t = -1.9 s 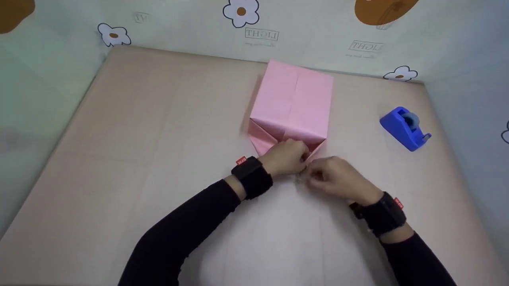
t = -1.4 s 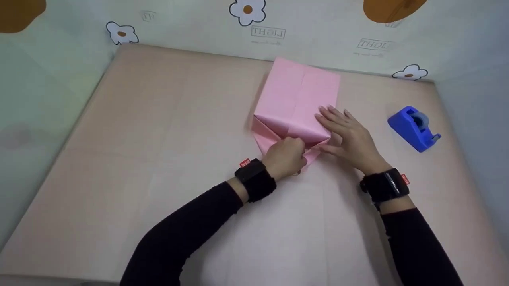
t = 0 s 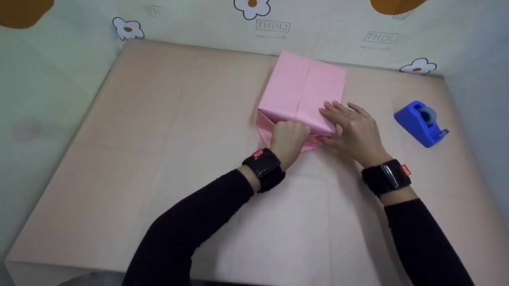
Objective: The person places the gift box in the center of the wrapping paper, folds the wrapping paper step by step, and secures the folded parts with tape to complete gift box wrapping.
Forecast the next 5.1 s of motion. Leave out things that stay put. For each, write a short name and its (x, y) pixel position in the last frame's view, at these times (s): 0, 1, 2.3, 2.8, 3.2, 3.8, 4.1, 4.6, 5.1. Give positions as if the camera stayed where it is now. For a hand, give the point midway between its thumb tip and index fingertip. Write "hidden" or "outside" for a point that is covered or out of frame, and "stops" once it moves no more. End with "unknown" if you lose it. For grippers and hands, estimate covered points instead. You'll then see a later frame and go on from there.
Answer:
left hand: (293, 136) (299, 119) (299, 119) (298, 113) (302, 115) (274, 145) (277, 146) (275, 144) (278, 133)
right hand: (316, 127) (325, 132) (268, 177) (278, 171) (275, 168) (284, 162) (303, 150) (304, 151) (306, 143)

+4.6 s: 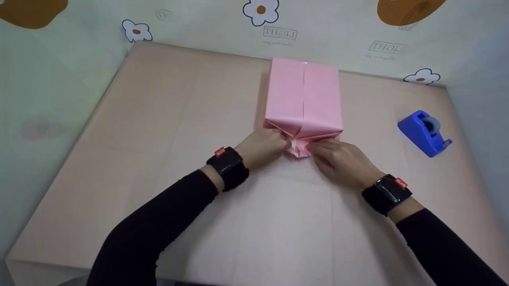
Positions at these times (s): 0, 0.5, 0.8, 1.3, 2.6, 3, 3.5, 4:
strip of clear tape: hidden hidden hidden hidden hidden hidden (447, 142) (450, 154)
left hand: (279, 149) (283, 138) (288, 140) (297, 131) unknown
right hand: (308, 157) (310, 149) (308, 149) (308, 145) (455, 132) (444, 135) (448, 143) (454, 159)

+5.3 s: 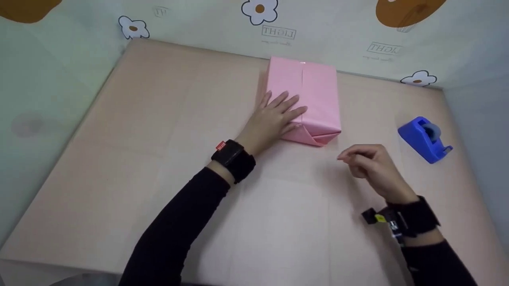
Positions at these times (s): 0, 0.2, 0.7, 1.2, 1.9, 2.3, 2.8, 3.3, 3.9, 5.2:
strip of clear tape: (338, 158) (313, 148) (305, 132) (301, 131) (303, 127) (302, 126) (307, 124) (304, 121) stops
right hand: (339, 159) (315, 152) (306, 143) (298, 136) (300, 129) (300, 128) (307, 120) (304, 125) (305, 114) (301, 123)

